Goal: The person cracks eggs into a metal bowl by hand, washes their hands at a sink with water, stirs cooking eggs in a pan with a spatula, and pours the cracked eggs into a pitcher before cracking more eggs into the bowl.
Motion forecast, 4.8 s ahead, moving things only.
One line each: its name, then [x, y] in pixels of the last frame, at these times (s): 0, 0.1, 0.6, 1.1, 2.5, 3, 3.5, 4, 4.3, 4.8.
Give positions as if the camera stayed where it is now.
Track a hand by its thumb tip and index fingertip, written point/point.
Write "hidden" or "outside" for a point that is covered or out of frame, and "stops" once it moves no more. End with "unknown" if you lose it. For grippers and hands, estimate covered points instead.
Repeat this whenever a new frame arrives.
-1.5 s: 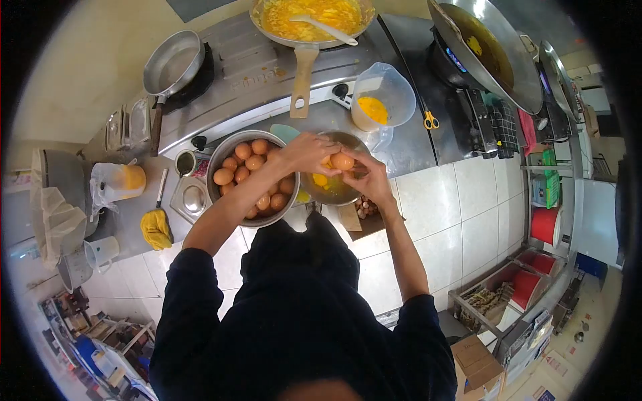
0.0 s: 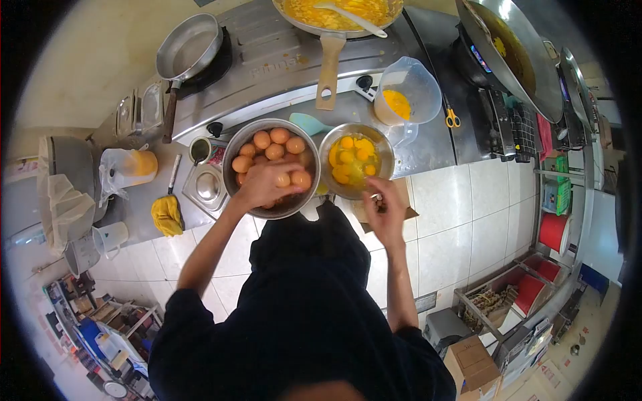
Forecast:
brown egg: [300, 178] [299, 165] [339, 163] [376, 167] [392, 198] [311, 170] [365, 153] [387, 162] stops
brown egg: [282, 179] [276, 171] [326, 162] [353, 158] hidden hidden hidden hidden hidden hidden
brown egg: hidden hidden hidden hidden hidden [296, 163] [340, 152] [362, 149] stops
left hand: [297, 191]/[298, 173] [301, 180]/[299, 158] [313, 146]/[337, 148] [352, 160]/[355, 144] [293, 168]/[290, 150] [288, 157]/[293, 147] [350, 156]/[355, 141] [362, 151]/[362, 135] [367, 166]/[368, 146] [359, 167]/[365, 145]
right hand: [366, 197]/[370, 179] [332, 191]/[334, 172] [337, 179]/[352, 161] [361, 169]/[370, 148] [383, 206]/[396, 188] [308, 185]/[321, 163] [361, 167]/[371, 146] [377, 162]/[381, 143] [369, 166]/[370, 146] [370, 164]/[372, 145]

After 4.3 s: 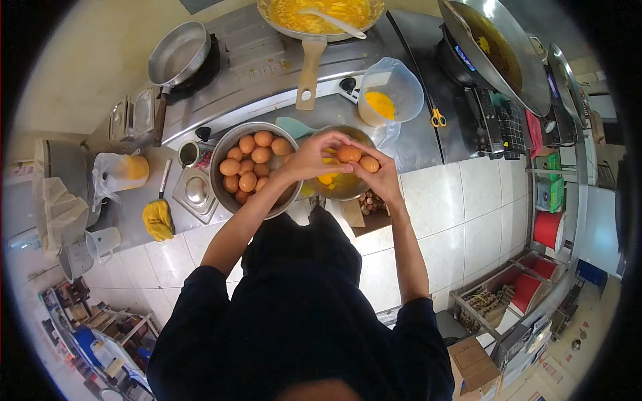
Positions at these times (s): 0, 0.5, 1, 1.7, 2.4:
small metal mixing bowl: [338, 165] [338, 165] [338, 165] [338, 165] [353, 181]
brown egg: [369, 163] [367, 165] [396, 198] [272, 185] hidden
brown egg: [348, 154] [345, 154] [393, 181] hidden hidden
left hand: [349, 164]/[350, 145] [342, 167]/[348, 145] [381, 192]/[386, 170] [284, 186]/[284, 170] [304, 171]/[305, 154]
right hand: [351, 165]/[352, 146] [353, 164]/[354, 145] [376, 188]/[395, 167] [303, 202]/[311, 177] [370, 206]/[372, 196]

